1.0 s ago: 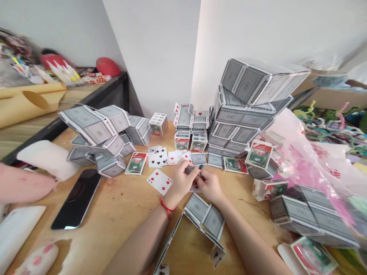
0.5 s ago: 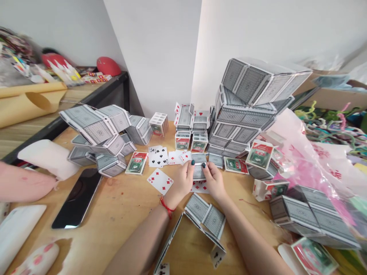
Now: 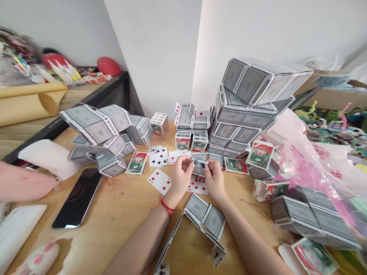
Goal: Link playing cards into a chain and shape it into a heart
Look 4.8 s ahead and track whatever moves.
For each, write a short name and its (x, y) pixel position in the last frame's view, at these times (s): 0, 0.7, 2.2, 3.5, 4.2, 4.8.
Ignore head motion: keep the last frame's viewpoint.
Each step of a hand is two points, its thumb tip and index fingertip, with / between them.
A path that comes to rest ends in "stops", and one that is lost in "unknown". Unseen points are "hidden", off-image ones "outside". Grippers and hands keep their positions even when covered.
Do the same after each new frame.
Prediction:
left hand: (194, 163)/(191, 160) (195, 162)/(197, 167) (199, 168)/(202, 166) (197, 166)/(198, 162) (194, 165)/(195, 166) (195, 165)/(196, 166)
right hand: (205, 166)/(206, 164) (205, 165)/(204, 164) (206, 162)/(198, 166) stops

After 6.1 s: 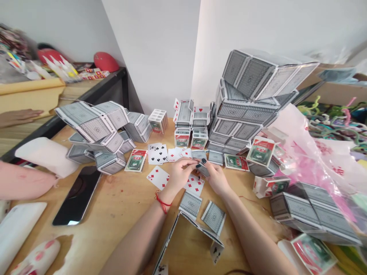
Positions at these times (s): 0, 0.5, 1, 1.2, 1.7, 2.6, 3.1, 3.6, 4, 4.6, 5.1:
folded diamond playing card with gray back: (203, 169) (203, 169) (207, 170) (207, 170) (205, 172) (195, 170) (198, 172) (198, 162) (201, 160) (202, 167) (198, 169)
left hand: (196, 164)/(200, 163) (198, 165)/(202, 165) (200, 167)/(201, 168) (202, 166)/(199, 168) (202, 166)/(201, 173) (194, 160)/(190, 168) (195, 162)/(191, 173) (195, 162)/(192, 168) (200, 166)/(197, 173) (201, 166)/(200, 171) (193, 161)/(192, 170)
right hand: (204, 161)/(195, 162) (203, 162)/(196, 164) (207, 162)/(201, 164) (210, 159)/(202, 164) (208, 160)/(208, 169) (197, 169)/(199, 177) (201, 164)/(201, 176) (199, 166)/(201, 169) (207, 160)/(205, 163) (206, 161)/(209, 173) (201, 165)/(205, 178)

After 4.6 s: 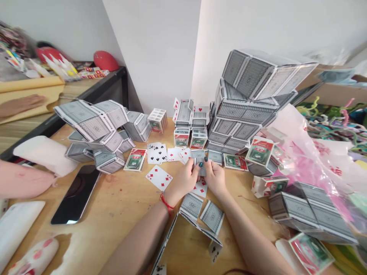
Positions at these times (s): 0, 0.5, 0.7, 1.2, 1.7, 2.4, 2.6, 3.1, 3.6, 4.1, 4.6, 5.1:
folded diamond playing card with gray back: (201, 167) (197, 169) (197, 168) (205, 157) stops
gray-backed playing card with folded edges: (192, 205) (192, 205) (192, 205) (192, 205) (197, 206) (206, 197) (206, 196) (206, 196) (207, 189) (205, 184) (204, 184) (203, 195)
left hand: (200, 166)/(199, 170) (192, 161)/(191, 170) (193, 160)/(191, 170) (210, 179)/(208, 173) (204, 214)/(211, 183) (206, 193)/(208, 183) (207, 185)/(207, 177) (207, 198)/(206, 170) (207, 204)/(208, 175) (203, 196)/(210, 175) (192, 163)/(195, 155) (190, 163)/(189, 155)
right hand: (205, 160)/(208, 173) (200, 164)/(204, 177) (202, 163)/(205, 176) (211, 159)/(211, 152) (211, 161)/(209, 157) (210, 160)/(208, 157) stops

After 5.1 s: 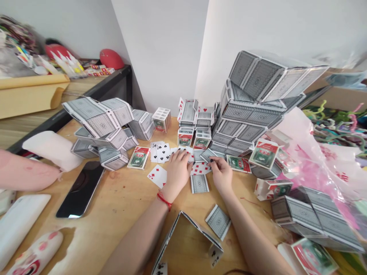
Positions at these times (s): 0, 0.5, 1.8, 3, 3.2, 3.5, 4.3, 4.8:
folded diamond playing card with gray back: (209, 156) (209, 156) (196, 164) (204, 158) stops
left hand: (193, 163)/(193, 155) (195, 163)/(194, 150) (186, 156)/(191, 152) (191, 166)/(195, 152) (195, 167)/(195, 151) (193, 168)/(196, 155) (193, 162)/(195, 158) (186, 161)/(194, 161)
right hand: (212, 161)/(210, 159) (211, 163)/(208, 160) (199, 169)/(204, 174) (209, 161)/(211, 168) stops

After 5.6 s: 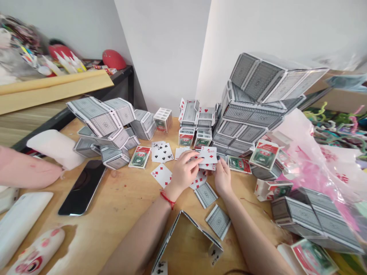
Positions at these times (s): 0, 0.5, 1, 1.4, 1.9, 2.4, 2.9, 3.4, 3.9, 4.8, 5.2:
folded diamond playing card with gray back: (208, 157) (209, 156) (204, 160) (202, 163) (200, 165) (200, 167) (200, 166) stops
left hand: (197, 164)/(205, 160) (201, 171)/(210, 165) (194, 159)/(193, 151) (196, 161)/(194, 150) (195, 161)/(195, 153) (194, 160)/(194, 155) (194, 157)/(191, 155) (195, 158)/(194, 154) (194, 158)/(193, 160) (194, 159)/(194, 154) (196, 162)/(196, 157)
right hand: (217, 159)/(211, 164) (209, 160)/(208, 162) (204, 163)/(205, 167) (206, 162)/(207, 168) (205, 162)/(205, 165) stops

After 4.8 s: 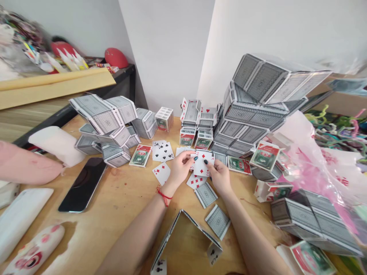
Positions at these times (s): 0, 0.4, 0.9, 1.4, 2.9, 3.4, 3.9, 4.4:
left hand: (194, 159)/(195, 154) (196, 162)/(196, 156) (195, 161)/(196, 155) (194, 161)/(196, 154) (201, 164)/(202, 168) (200, 162)/(200, 168) (196, 161)/(195, 168) (198, 159)/(195, 172)
right hand: (207, 162)/(205, 165) (207, 162)/(206, 165) (206, 162)/(209, 156) (206, 162)/(209, 156) (207, 163)/(205, 166) (208, 164)/(206, 166) (204, 165)/(202, 169) (203, 165)/(203, 169)

